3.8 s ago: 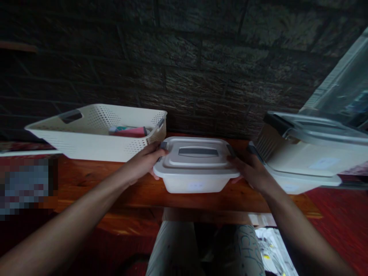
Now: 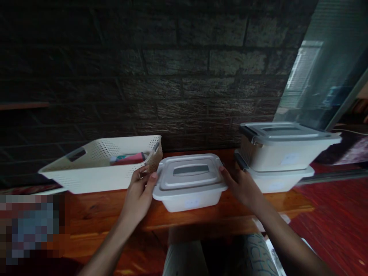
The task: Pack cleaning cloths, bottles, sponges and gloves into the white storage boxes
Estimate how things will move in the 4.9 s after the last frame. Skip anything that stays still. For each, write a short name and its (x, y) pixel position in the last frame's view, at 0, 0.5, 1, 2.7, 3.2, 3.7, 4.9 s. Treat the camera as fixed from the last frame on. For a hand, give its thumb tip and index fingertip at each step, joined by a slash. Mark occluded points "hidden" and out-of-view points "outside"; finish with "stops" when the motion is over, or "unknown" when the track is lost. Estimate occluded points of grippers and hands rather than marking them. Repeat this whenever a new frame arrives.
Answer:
white box lid with grey handle: (190, 174) (188, 154) (220, 96) (278, 132) stops
pink cleaning cloth with grey trim: (130, 159) (130, 159) (130, 159) (130, 159) (130, 159) (130, 164) (164, 140)
left hand: (155, 175)/(160, 176) (137, 148)/(148, 153) (179, 99)/(176, 101) (187, 116)/(187, 119) (122, 155)/(123, 155) (124, 164)/(121, 164) (160, 109)/(160, 116)
right hand: (222, 168)/(223, 181) (231, 150)/(237, 168) (282, 100)/(279, 98) unknown

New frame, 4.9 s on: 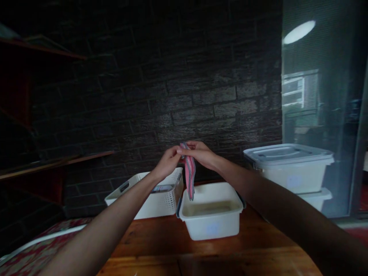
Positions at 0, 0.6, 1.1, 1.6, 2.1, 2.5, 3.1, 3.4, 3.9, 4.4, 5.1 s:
pink cleaning cloth with grey trim: (189, 170) (206, 178) (197, 165) (199, 163) (200, 184) (213, 177) (197, 168) (199, 169) (199, 166) stops
left hand: (187, 152)/(186, 155) (182, 151)/(184, 154) (173, 145)/(175, 147) (172, 148)/(175, 151) (201, 163)/(201, 167) (191, 163)/(189, 168) (174, 149)/(175, 152) (176, 150)/(177, 153) (175, 150)/(176, 154) (173, 149)/(174, 156) (171, 149)/(174, 153)
right hand: (178, 151)/(181, 152) (213, 142)/(216, 148) (217, 138)/(220, 148) (221, 138)/(225, 150) (198, 168)/(198, 170) (216, 142)/(219, 151) (213, 143)/(216, 152) (215, 141)/(221, 152) (218, 139)/(223, 151) (218, 139)/(222, 151) (218, 141)/(219, 147)

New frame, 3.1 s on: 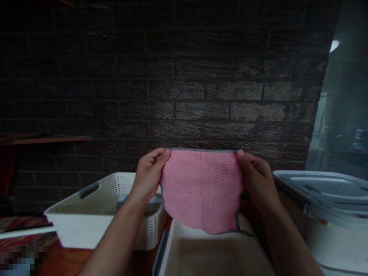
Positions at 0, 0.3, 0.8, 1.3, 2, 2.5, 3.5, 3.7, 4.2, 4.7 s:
pink cleaning cloth with grey trim: (202, 189) (206, 191) (207, 187) (206, 187) (206, 184) (206, 184) (211, 185) (210, 189) (207, 184) (202, 206)
left hand: (171, 152)/(172, 156) (174, 154)/(175, 159) (172, 153)/(172, 161) (169, 151)/(169, 163) (167, 152)/(169, 157) (169, 150)/(171, 155) (169, 152)/(171, 157) (169, 152)/(170, 156) (170, 151)/(170, 154) (186, 160)/(187, 161)
right hand: (239, 153)/(239, 170) (242, 151)/(248, 171) (247, 149)/(251, 169) (247, 149)/(249, 169) (247, 152)/(245, 161) (246, 149)/(242, 160) (250, 151)/(248, 159) (250, 150)/(248, 159) (246, 151)/(246, 165) (227, 171)/(219, 166)

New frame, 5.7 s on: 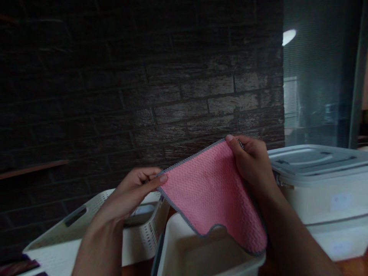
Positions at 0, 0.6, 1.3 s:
pink cleaning cloth with grey trim: (216, 190) (192, 183) (188, 181)
left hand: (168, 178)/(167, 183) (147, 159)/(146, 160) (143, 156)/(141, 149)
right hand: (229, 137)/(228, 153) (222, 141)/(228, 157) (222, 140)/(229, 156)

